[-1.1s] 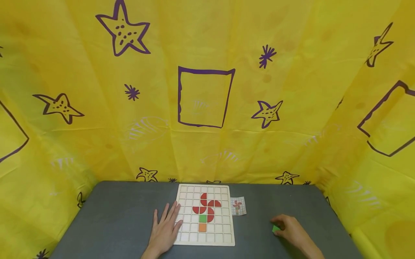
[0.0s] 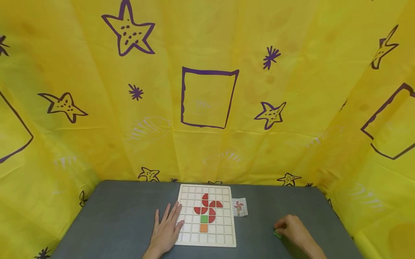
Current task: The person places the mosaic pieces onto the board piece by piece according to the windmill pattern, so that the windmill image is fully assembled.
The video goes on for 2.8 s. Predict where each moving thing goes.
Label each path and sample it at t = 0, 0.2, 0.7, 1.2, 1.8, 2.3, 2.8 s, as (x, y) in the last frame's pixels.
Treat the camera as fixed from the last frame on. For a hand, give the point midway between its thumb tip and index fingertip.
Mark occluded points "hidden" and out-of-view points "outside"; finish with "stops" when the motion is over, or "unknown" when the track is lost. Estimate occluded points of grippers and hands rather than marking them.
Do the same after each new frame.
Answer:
green square mosaic tile: (278, 234) (276, 231) (267, 221) (257, 219) (245, 221) (235, 227) (219, 234)
right hand: (274, 234) (271, 231) (266, 223) (255, 220) (244, 220) (234, 226) (217, 234)

